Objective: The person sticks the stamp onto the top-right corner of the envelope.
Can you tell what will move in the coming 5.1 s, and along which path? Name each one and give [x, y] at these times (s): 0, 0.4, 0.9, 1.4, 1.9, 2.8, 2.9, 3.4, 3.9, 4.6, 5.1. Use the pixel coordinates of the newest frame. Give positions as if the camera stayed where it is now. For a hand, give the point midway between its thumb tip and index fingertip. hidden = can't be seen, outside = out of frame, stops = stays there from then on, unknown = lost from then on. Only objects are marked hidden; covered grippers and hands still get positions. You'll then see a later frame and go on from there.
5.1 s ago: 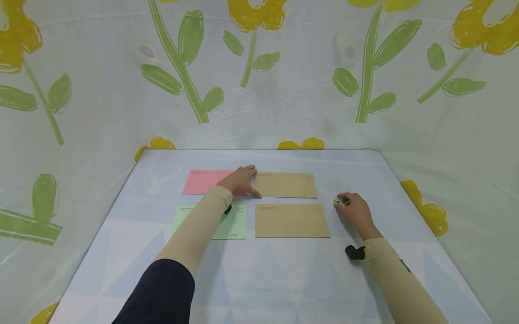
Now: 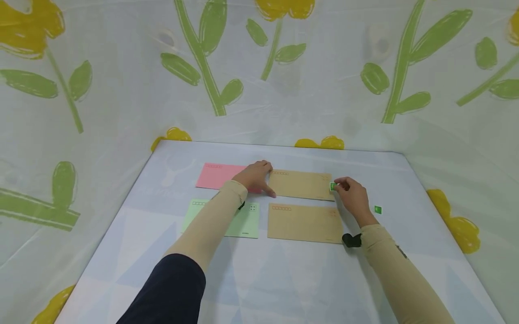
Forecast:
green postage stamp: [333, 187] [330, 185] [327, 184] [325, 182] [323, 179] stops
right hand: [335, 184] [332, 183] [329, 181] [328, 179] [325, 178] [322, 177] stops

